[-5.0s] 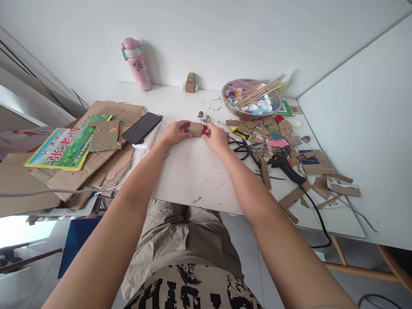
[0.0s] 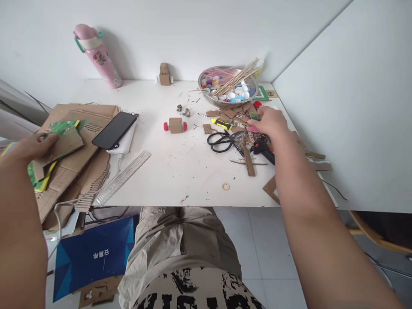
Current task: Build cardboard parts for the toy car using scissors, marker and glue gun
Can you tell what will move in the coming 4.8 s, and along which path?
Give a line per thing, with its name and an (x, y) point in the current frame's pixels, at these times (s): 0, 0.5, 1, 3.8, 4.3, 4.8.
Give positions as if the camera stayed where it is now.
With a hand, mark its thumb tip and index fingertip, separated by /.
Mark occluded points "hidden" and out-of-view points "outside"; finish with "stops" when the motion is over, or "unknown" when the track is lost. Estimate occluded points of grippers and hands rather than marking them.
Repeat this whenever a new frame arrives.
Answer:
cardboard piece with navy label: (289, 145) (289, 145) hidden (208, 139) (191, 133) (185, 129)
pink card scrap: (254, 129) (254, 129) (256, 125) (193, 150) (189, 148) (184, 145)
green and blue card scrap: (255, 117) (273, 111) hidden hidden hidden hidden
right hand: (240, 122)/(247, 118) (267, 119)/(273, 118) (239, 120)/(255, 123) (205, 129)/(210, 141) (249, 120)/(248, 113) (259, 116)/(255, 107)

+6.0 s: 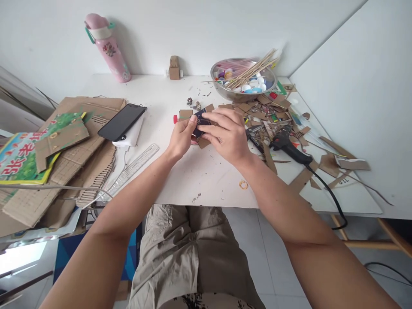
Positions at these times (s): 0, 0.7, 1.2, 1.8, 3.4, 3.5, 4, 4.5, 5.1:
black scissors: (241, 136) (241, 136) (241, 136) (241, 136) (256, 129) (264, 114) (260, 111) (220, 137) (219, 144)
cardboard piece with navy label: (203, 127) (204, 121) (202, 122) (201, 118) (199, 116) (197, 117) (202, 117) (190, 114) (196, 115)
left hand: (200, 111)/(195, 130) (193, 107)/(193, 126) (194, 109)/(187, 127) (194, 103)/(188, 124) (200, 122)/(194, 118) (201, 122)/(194, 118) (206, 122)/(195, 120) (202, 117)/(192, 117) (207, 123)/(197, 122)
right hand: (202, 131)/(189, 128) (248, 121)/(246, 125) (214, 127)/(215, 135) (262, 97)/(260, 119) (245, 123)/(258, 124) (249, 116)/(263, 115) (271, 90)/(237, 122) (223, 133)/(206, 148) (215, 136)/(212, 154)

